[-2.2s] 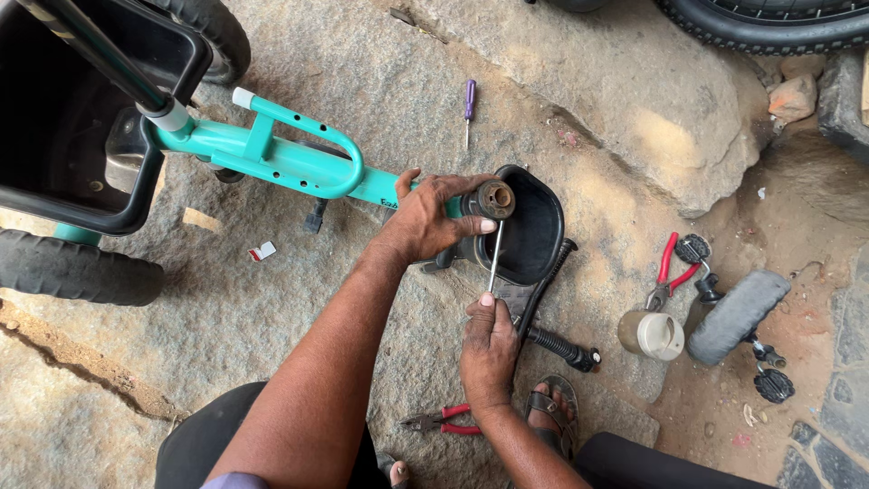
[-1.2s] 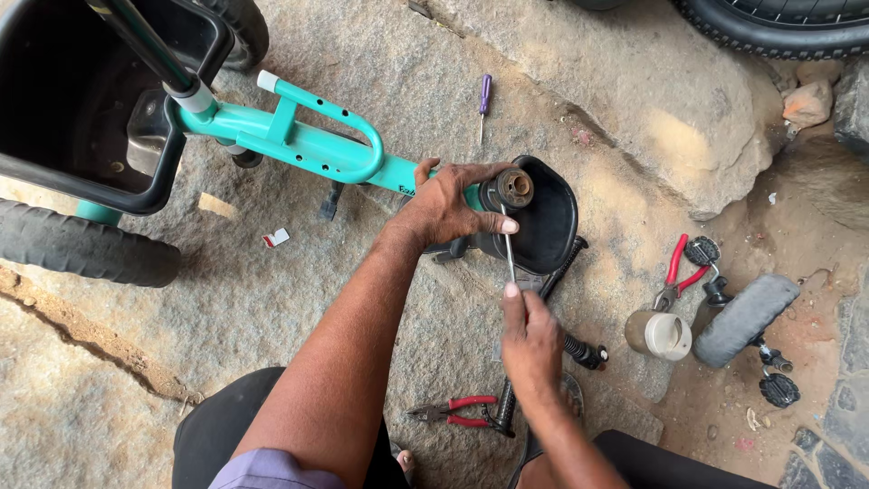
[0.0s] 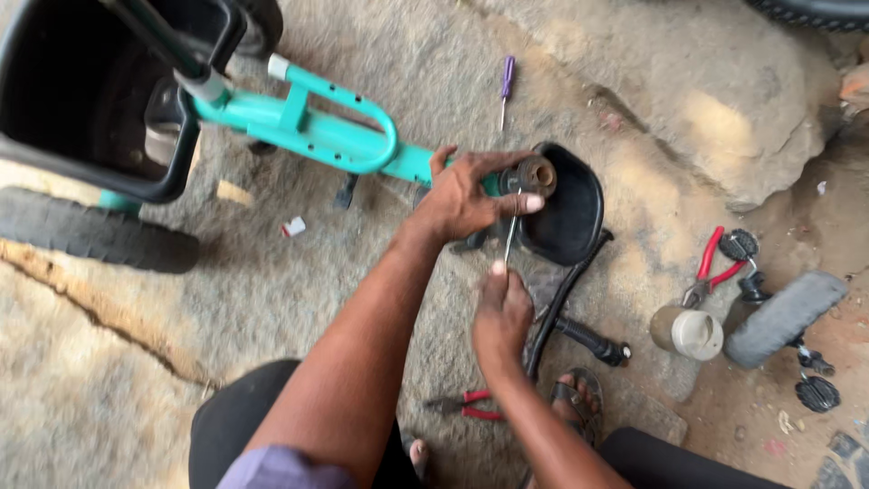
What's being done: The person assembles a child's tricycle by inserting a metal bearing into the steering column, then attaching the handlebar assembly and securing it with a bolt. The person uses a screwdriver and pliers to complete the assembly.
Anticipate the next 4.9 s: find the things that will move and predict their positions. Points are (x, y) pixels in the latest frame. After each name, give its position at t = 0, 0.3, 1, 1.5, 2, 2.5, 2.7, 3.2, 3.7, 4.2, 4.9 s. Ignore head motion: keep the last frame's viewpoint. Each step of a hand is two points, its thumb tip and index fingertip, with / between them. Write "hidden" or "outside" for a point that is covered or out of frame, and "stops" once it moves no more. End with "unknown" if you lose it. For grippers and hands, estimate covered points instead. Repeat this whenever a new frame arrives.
teal child's tricycle: (310, 132) (299, 141) (299, 140) (302, 145) (305, 137) (303, 144) (298, 150) (302, 143) (304, 135) (298, 139) (298, 141)
red-handled screwdriver: (504, 269) (499, 282) (527, 280) (561, 270) (562, 254) (504, 278) (486, 274) (484, 279) (490, 268) (487, 240) (486, 262)
left hand: (532, 215)/(524, 161) (529, 224)/(520, 163) (528, 217)/(519, 160) (530, 233)/(522, 166) (531, 237)/(514, 161) (530, 226)/(517, 163) (527, 219)/(517, 159) (527, 227)/(517, 145) (522, 218)/(520, 164) (517, 222)/(518, 166) (524, 225)/(517, 163)
right hand: (496, 278)/(475, 292) (497, 290)/(481, 311) (527, 249)/(511, 282) (560, 275)/(557, 307) (558, 239)/(568, 279) (508, 269)/(490, 297) (491, 258)/(470, 289) (484, 278)/(461, 312) (485, 256)/(462, 284) (492, 229)/(462, 244) (487, 267)/(465, 297)

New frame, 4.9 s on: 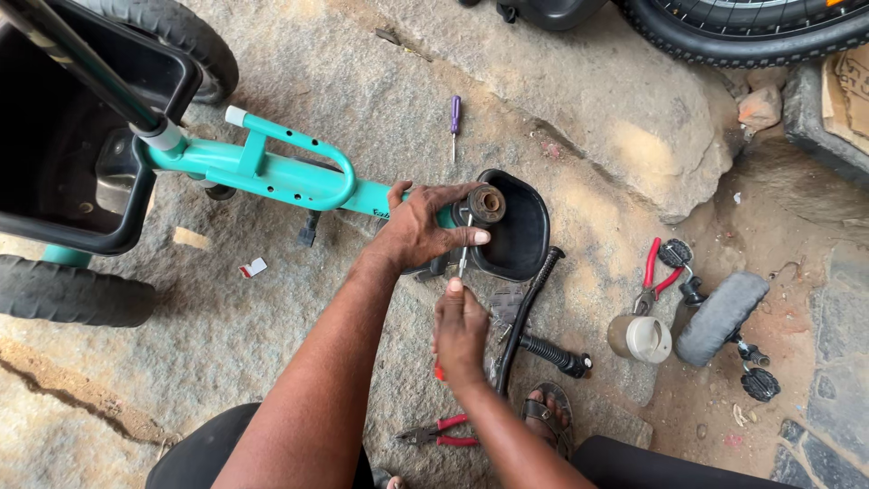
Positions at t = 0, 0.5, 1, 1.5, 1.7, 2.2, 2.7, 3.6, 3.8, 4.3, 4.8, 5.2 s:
red-handled screwdriver: (458, 283) (461, 301) (453, 261) (459, 285) (447, 270) (459, 288) (452, 262) (425, 335) (441, 352) (442, 369) (446, 368) (480, 380)
rusty round metal bearing collar: (485, 205) (485, 205) (485, 205) (485, 205) (485, 205) (485, 205) (485, 205) (489, 204) (492, 200) (472, 254) (454, 299) (442, 332)
left hand: (490, 245)/(481, 188) (487, 234)/(476, 191) (486, 233)/(479, 188) (493, 236)/(480, 185) (489, 237)/(481, 186) (484, 233)/(480, 184) (489, 235)/(481, 179) (500, 241)/(501, 171) (511, 229)/(502, 169) (429, 246)/(437, 220) (390, 326)/(393, 300) (418, 274)/(427, 257)
right hand: (458, 286)/(439, 317) (459, 299)/(432, 326) (453, 253)/(420, 267) (460, 283)/(441, 315) (450, 269)/(427, 297) (460, 287)/(433, 326) (450, 258)/(422, 282) (426, 329)/(422, 342) (437, 353)/(441, 370) (438, 373)/(445, 380) (438, 369)/(444, 369) (473, 404)/(466, 388)

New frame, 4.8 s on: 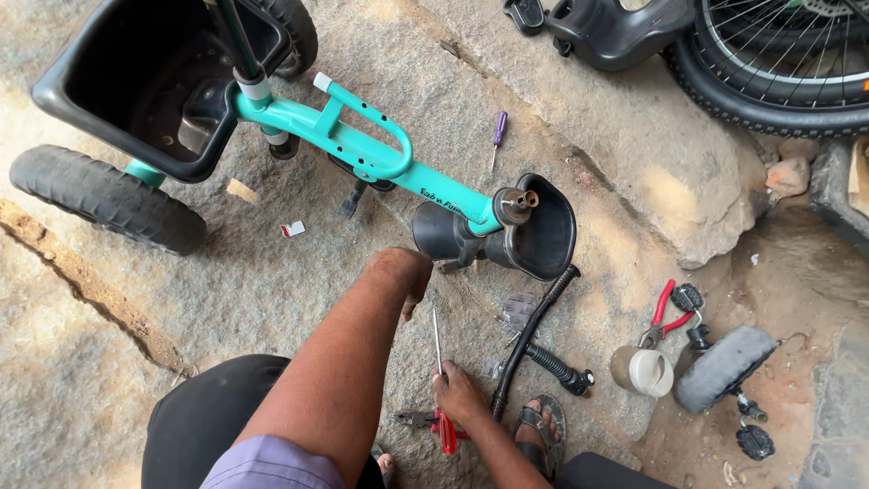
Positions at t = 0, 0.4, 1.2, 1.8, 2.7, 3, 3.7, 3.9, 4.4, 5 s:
teal child's tricycle: (339, 139) (339, 139) (339, 139) (291, 174) (131, 103) (134, 128) (199, 119) (202, 120) (188, 102) (204, 108)
red-handled screwdriver: (441, 375) (475, 389) (527, 337) (477, 366) (505, 312) (466, 272) (420, 281) (418, 280) (415, 281) (409, 278)
rusty round metal bearing collar: (477, 302) (461, 333) stops
left hand: (401, 320)/(405, 297) (435, 276)/(445, 261) (408, 252)/(403, 223) (441, 254)/(384, 204) (241, 295)/(213, 299) (266, 300)/(222, 295) (318, 270)/(272, 248) (321, 270)/(274, 249) stops
right hand: (434, 374)/(439, 376) (465, 410)/(460, 395) (564, 348)/(528, 340) (520, 360)/(498, 359) (519, 332)/(489, 307) (486, 300)/(460, 254) (441, 282)/(426, 270) (437, 287)/(422, 274) (434, 279)/(415, 287) (418, 286)/(433, 305)

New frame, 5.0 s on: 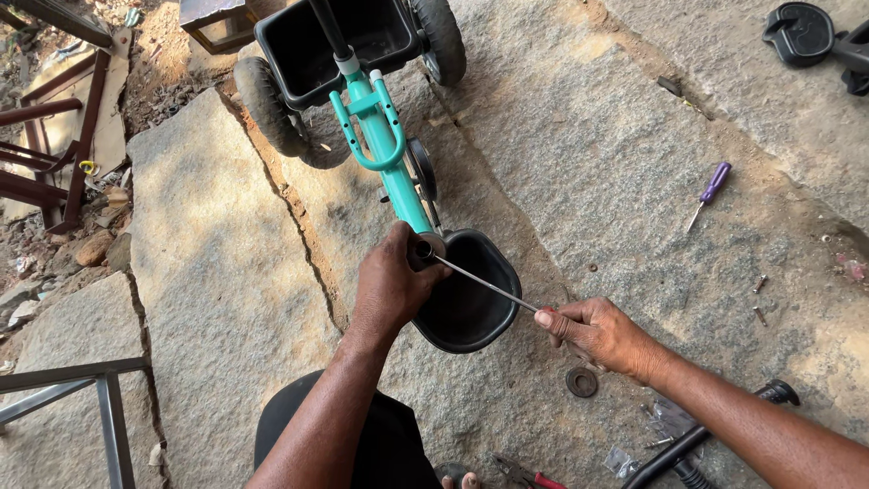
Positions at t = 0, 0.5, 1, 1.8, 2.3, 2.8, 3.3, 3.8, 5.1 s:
teal child's tricycle: (376, 136) (375, 137) (381, 147) (391, 153) (402, 165) stops
red-handled screwdriver: (535, 310) (539, 309) (529, 311) (563, 336) (575, 358) (575, 346) (573, 355) stops
left hand: (445, 273)/(414, 245) (447, 274)/(419, 245) (444, 289)/(436, 253) (490, 293)/(470, 261) (474, 280)/(481, 268) stops
right hand: (538, 317)/(561, 349) (546, 322)/(550, 325) (534, 316)/(538, 328) (555, 329)/(555, 345) (559, 359)/(578, 360) (547, 335)/(561, 348) (545, 339)/(550, 343) (545, 341)/(552, 335) (535, 358)/(564, 350)

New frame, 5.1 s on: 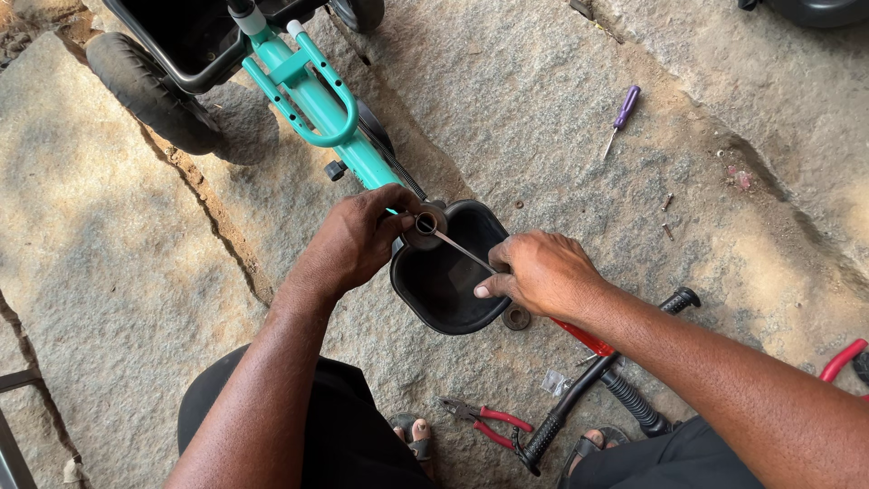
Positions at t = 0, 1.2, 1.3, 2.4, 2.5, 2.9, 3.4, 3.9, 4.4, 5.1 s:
teal child's tricycle: (310, 98) (313, 105) (310, 105) (311, 106) (313, 106) (314, 107) (308, 110) (293, 112) (296, 106) (286, 108)
red-handled screwdriver: (516, 287) (505, 267) (504, 266) (500, 262) (500, 262) (507, 268) (516, 340) (423, 384) stops
right hand: (479, 296)/(507, 284) (481, 279)/(504, 270) (482, 279)/(504, 273) (484, 268)/(499, 269) (487, 270)/(507, 267) (479, 274)/(501, 268) (513, 354)/(523, 347) (491, 347)/(518, 341) (450, 244)/(458, 228) (446, 243)/(444, 213)

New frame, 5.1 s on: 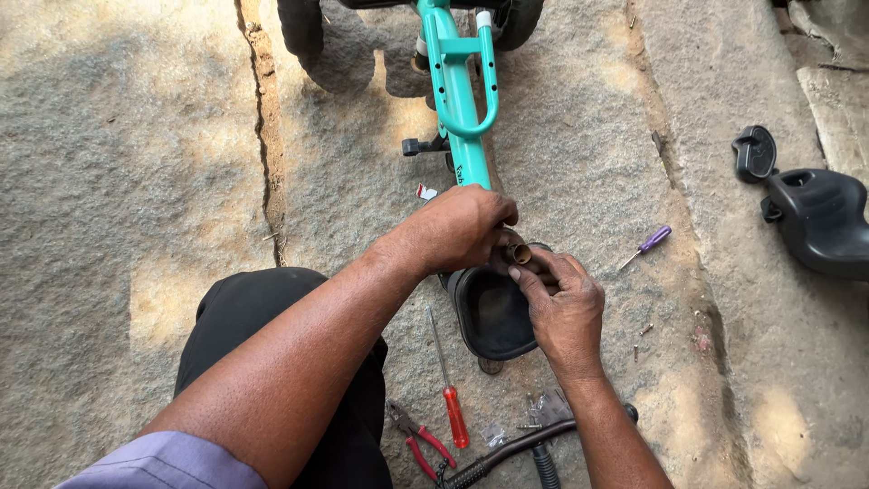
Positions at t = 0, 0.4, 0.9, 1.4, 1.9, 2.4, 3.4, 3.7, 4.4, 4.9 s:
left hand: (505, 240)/(510, 224) (493, 246)/(495, 234) (479, 260)/(501, 237) (491, 252)/(507, 237) (487, 244)/(496, 234) (481, 245)/(491, 232) (492, 240)/(498, 234) (491, 241)/(491, 237) (494, 234)/(479, 230) (486, 239)/(474, 231)
right hand: (513, 271)/(525, 247) (520, 265)/(523, 242) (511, 262)/(515, 238) (513, 265)/(516, 239) (509, 266)/(514, 238) (511, 265)/(514, 237) (505, 265)/(512, 256) (503, 264)/(507, 265) (502, 264)/(506, 266) (493, 269)/(502, 271)

